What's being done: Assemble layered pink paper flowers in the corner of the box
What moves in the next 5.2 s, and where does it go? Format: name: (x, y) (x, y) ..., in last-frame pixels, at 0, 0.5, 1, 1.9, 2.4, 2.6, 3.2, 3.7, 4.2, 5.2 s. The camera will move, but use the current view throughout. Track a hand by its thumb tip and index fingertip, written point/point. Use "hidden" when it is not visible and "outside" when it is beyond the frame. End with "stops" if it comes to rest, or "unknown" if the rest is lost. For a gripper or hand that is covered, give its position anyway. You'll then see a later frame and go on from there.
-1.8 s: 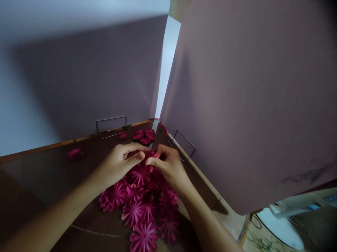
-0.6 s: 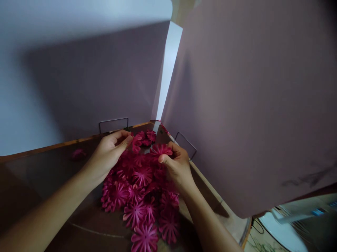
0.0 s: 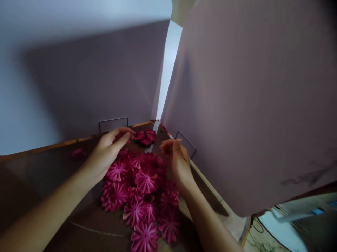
layered pink paper flower: (78, 153) (78, 153) (95, 151) (137, 145) (144, 140) (143, 139) (145, 142) (144, 146) (147, 144) (148, 147)
left hand: (132, 134)/(133, 133) (133, 138)/(134, 137) (97, 146)/(94, 146) (142, 148)/(148, 150) (143, 151)/(148, 152) (144, 152)/(148, 153) (148, 156)/(145, 148) (147, 159)/(145, 140) (150, 162)/(144, 146) (149, 155)/(149, 154)
right hand: (178, 138)/(161, 149) (140, 166)/(142, 160) (145, 173)/(144, 169) (149, 151)/(147, 146) (149, 154)/(148, 147) (148, 156)/(146, 154) (150, 153)/(152, 155) (147, 157)/(147, 160) (148, 154)/(156, 163) (148, 160)/(157, 161)

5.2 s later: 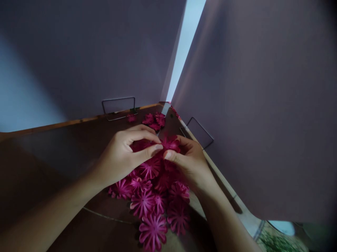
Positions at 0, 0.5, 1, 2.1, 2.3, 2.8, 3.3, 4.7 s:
layered pink paper flower: (170, 146) (166, 143) (176, 137) (163, 158) (167, 148) (161, 148) (164, 147) (149, 166)
pink paper flower: hidden (158, 135) (143, 129) (130, 134) hidden hidden hidden hidden
left hand: (161, 147)/(162, 145) (155, 138)/(153, 136) (143, 126)/(141, 115) (142, 126)/(145, 129) (160, 151)/(163, 139) (156, 146)/(157, 146) (155, 137)/(155, 130) (142, 123)/(145, 127)
right hand: (161, 155)/(171, 154) (166, 154)/(176, 153) (180, 138)/(178, 128) (162, 159)/(173, 163) (166, 144)/(170, 141) (157, 152)/(158, 145) (158, 149)/(159, 149) (161, 154)/(159, 151)

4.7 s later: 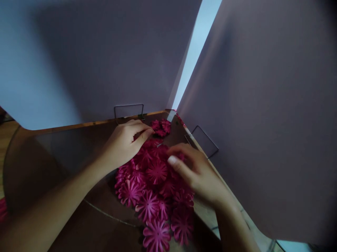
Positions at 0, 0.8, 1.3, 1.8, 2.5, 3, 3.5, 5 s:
small pink paper flower: hidden (189, 152) (167, 173) hidden hidden hidden hidden hidden
left hand: (153, 130)/(154, 133) (153, 132)/(152, 134) (159, 141)/(161, 138) (154, 170)/(162, 156) (162, 150)/(166, 141) (163, 151)/(165, 145) (159, 156)/(164, 150) (153, 154)/(158, 148)
right hand: (169, 160)/(166, 157) (186, 147)/(189, 143) (183, 146)/(180, 142) (187, 150)/(186, 150) (186, 151)/(183, 149) (195, 143)/(197, 149) (170, 158)/(166, 155) (176, 162)/(167, 156)

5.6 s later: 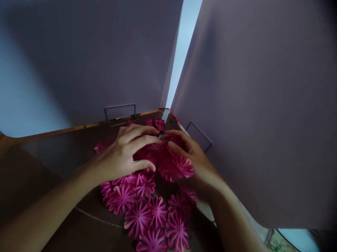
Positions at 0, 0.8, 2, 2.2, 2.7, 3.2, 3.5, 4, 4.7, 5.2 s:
bunch of pink paper flowers: hidden hidden hidden hidden (150, 157) (142, 151) (142, 153) (138, 144) (124, 173) (124, 173)
left hand: (157, 163)/(160, 142) (155, 148)/(156, 151) (155, 146)/(153, 144) (156, 172)/(159, 149) (152, 150)/(154, 148) (148, 148)/(153, 141) (147, 142)/(153, 139) (141, 138)/(143, 138) (140, 126)/(146, 133) (157, 135)/(156, 135)
right hand: (170, 142)/(165, 133) (168, 144)/(172, 125) (161, 146)/(161, 151) (170, 140)/(171, 138) (160, 162)/(152, 154) (161, 154)/(157, 151) (162, 155)/(161, 150) (156, 165)/(155, 155) (164, 162)/(157, 153) (182, 135)/(178, 138)

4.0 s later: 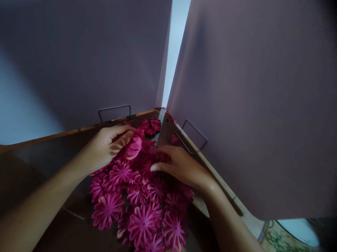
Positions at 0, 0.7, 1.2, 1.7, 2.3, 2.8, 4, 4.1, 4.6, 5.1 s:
bunch of pink paper flowers: (133, 146) (120, 175) (120, 175) (120, 175) hidden hidden hidden hidden hidden hidden
stack of pink paper flowers: (145, 125) (145, 125) (151, 126) (147, 125) (159, 141) (156, 141) (155, 140) (155, 140) (157, 143) (162, 143)
layered pink paper flower: hidden hidden hidden hidden hidden hidden hidden hidden (144, 129) (106, 121)
left hand: (134, 139)/(137, 139) (132, 127)/(140, 134) (152, 135)/(152, 135) (150, 125)/(146, 131) (151, 143)/(159, 137) (153, 142)/(159, 130) (155, 143)/(156, 126) (154, 142)/(155, 129) (148, 132)/(146, 128) (114, 119)/(112, 119)
right hand: (150, 165)/(150, 156) (157, 161)/(151, 153) (176, 134)/(173, 138) (178, 129)/(170, 141) (162, 140)/(160, 146) (159, 140)/(162, 147) (155, 145)/(155, 147) (155, 145)/(155, 147) (155, 146)/(156, 150) (163, 139)/(161, 142)

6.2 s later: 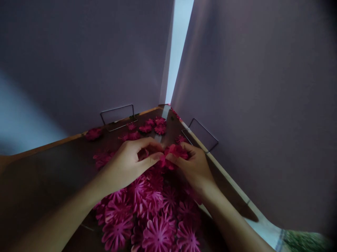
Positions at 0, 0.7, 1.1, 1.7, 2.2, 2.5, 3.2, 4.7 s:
stack of pink paper flowers: (172, 156) (171, 154) (175, 153) (165, 159) (164, 160) (163, 160) (170, 155) (161, 162)
pink paper flower: hidden (156, 147) (147, 150) hidden hidden hidden hidden hidden
left hand: (164, 153)/(163, 149) (155, 144)/(153, 144) (146, 145)/(146, 145) (157, 155)/(153, 154) (158, 155)/(155, 153) (158, 154)/(156, 152) (150, 141)/(146, 143) (158, 154)/(155, 156)
right hand: (165, 155)/(177, 159) (165, 153)/(172, 158) (173, 146)/(170, 150) (160, 156)/(161, 160) (160, 158)/(164, 163) (159, 159)/(165, 164) (162, 155)/(166, 157) (157, 159)/(163, 166)

